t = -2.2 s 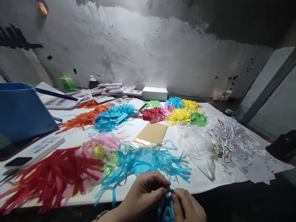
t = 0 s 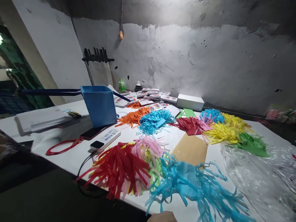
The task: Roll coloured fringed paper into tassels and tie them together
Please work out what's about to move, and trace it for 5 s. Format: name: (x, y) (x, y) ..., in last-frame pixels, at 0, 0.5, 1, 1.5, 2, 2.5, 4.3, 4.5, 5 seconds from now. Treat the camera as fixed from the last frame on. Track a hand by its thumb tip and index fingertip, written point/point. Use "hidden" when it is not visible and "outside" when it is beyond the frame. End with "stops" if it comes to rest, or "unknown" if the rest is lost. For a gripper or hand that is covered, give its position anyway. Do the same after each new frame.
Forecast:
blue paper tassel: hidden (142, 169) (137, 151) stops
stack of blue fringed paper: (192, 182) (192, 182) (193, 190) (187, 192) (194, 196) (194, 195) (177, 122) stops
blue fringed paper tassel: hidden hidden hidden hidden hidden hidden hidden (198, 206) (186, 197)

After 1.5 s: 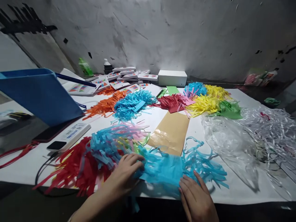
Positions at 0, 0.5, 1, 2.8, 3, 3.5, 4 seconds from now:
stack of blue fringed paper: (166, 168) (173, 169) (173, 168) (154, 102) stops
blue fringed paper tassel: hidden hidden hidden hidden (174, 179) (165, 173) (170, 180)
left hand: (139, 175)/(144, 172) (166, 177)/(165, 185) (166, 182)/(166, 182) (145, 154)/(157, 153) (156, 191)/(165, 170) (136, 165)/(148, 159) (164, 187)/(169, 191)
right hand: (183, 191)/(178, 186) (186, 190)/(179, 187) (181, 183)/(175, 186) unknown

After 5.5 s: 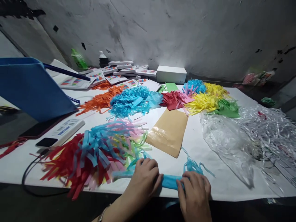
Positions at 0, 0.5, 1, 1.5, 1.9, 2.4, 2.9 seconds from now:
blue fringed paper tassel: (170, 181) (168, 193) (168, 193) (173, 193) (168, 191) (166, 191) (166, 188)
left hand: (160, 173)/(159, 179) (161, 193)/(163, 197) (160, 184)/(161, 186) (160, 183)/(161, 183) (158, 186)/(162, 188) (159, 192)/(159, 193) (155, 184)/(158, 190)
right hand: (181, 182)/(178, 183) (181, 200)/(174, 196) (183, 194)/(174, 192) (204, 219)/(192, 204) (180, 205)/(172, 195) (177, 197)/(172, 194) (178, 187)/(173, 187)

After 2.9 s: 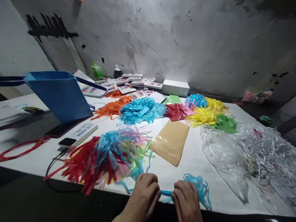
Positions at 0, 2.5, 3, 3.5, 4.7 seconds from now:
blue fringed paper tassel: (166, 194) hidden hidden (192, 192) (179, 218)
thin clear tie: hidden (220, 140) (234, 174) (192, 178) hidden
left hand: (157, 189)/(159, 195) (226, 144)/(224, 141) (236, 154)/(227, 157) (194, 170)/(190, 176) (185, 194)/(181, 197)

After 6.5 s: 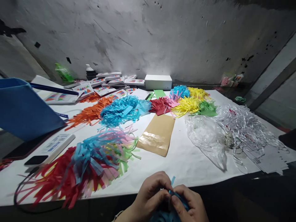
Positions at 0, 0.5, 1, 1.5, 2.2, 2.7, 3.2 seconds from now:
blue fringed paper tassel: (167, 210) (166, 210) (168, 208) (167, 208) (168, 209) (168, 208) (169, 203)
left hand: (169, 193)/(172, 196) (169, 194)/(172, 195) (169, 194)/(171, 192) (169, 192)/(170, 193) (170, 190)/(171, 194) (169, 189)/(170, 194) (168, 186)/(169, 193)
right hand: (172, 197)/(169, 203) (173, 197)/(169, 202) (177, 197)/(173, 197) (175, 194)/(172, 197) (176, 194)/(171, 199) (177, 192)/(172, 197) (179, 189)/(175, 195)

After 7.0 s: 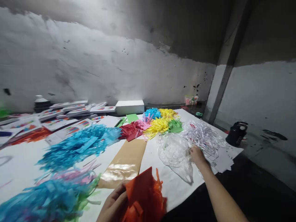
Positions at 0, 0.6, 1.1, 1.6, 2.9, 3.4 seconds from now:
stack of orange fringed paper: (142, 196) (140, 212) (136, 216) (138, 218) (91, 179) (4, 158)
left hand: (137, 192)/(136, 182) (134, 200)/(137, 198) (129, 203)/(133, 205) (129, 208)/(134, 202) (58, 164)/(65, 156) outside
right hand: (188, 149)/(190, 148) (143, 201)/(137, 201) (144, 205)/(136, 202) (144, 202)/(140, 211) (174, 165)/(174, 164) unknown

